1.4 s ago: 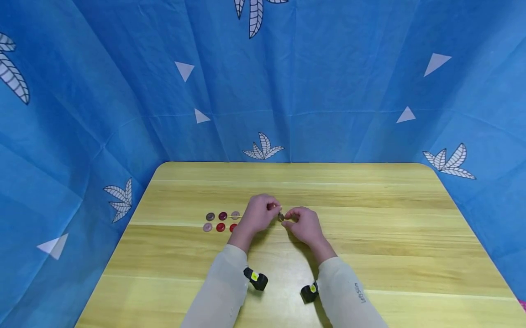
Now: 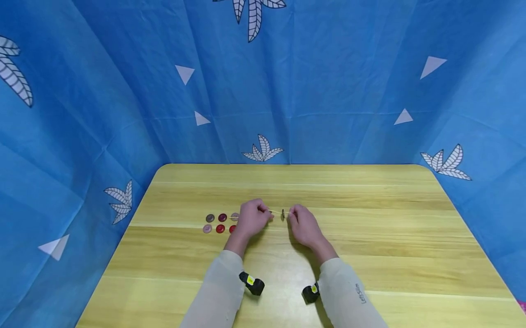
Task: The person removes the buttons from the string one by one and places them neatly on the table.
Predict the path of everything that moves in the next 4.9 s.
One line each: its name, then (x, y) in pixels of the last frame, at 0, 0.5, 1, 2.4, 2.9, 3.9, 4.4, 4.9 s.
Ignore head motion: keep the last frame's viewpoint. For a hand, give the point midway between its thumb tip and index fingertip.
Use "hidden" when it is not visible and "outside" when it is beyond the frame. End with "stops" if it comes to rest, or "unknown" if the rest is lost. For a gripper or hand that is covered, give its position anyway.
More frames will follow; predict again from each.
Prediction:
dark brown button: (283, 215) (282, 215) (282, 213) (274, 213) (268, 211) (246, 208) (235, 208) (223, 210)
thin yellow string: (276, 212) (276, 212) (276, 212) (280, 214) (276, 213) (264, 210) (260, 211) (256, 211)
left hand: (271, 213) (273, 210) (282, 211) (279, 212) (272, 210) (251, 207) (240, 209) (228, 209)

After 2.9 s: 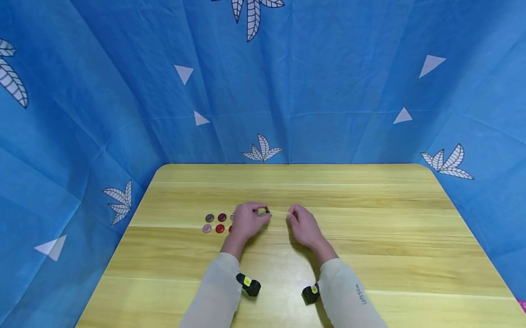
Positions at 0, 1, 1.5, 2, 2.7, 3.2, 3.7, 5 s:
dark brown button: (267, 210) (245, 208) (235, 208) (222, 210) (210, 213) (210, 216) (220, 230) (231, 242)
thin yellow string: (275, 212) (264, 210) (259, 211) (255, 210) (253, 211) (266, 214) (282, 224) (281, 224)
left hand: (272, 210) (250, 207) (240, 208) (227, 208) (217, 212) (216, 214) (228, 229) (238, 240)

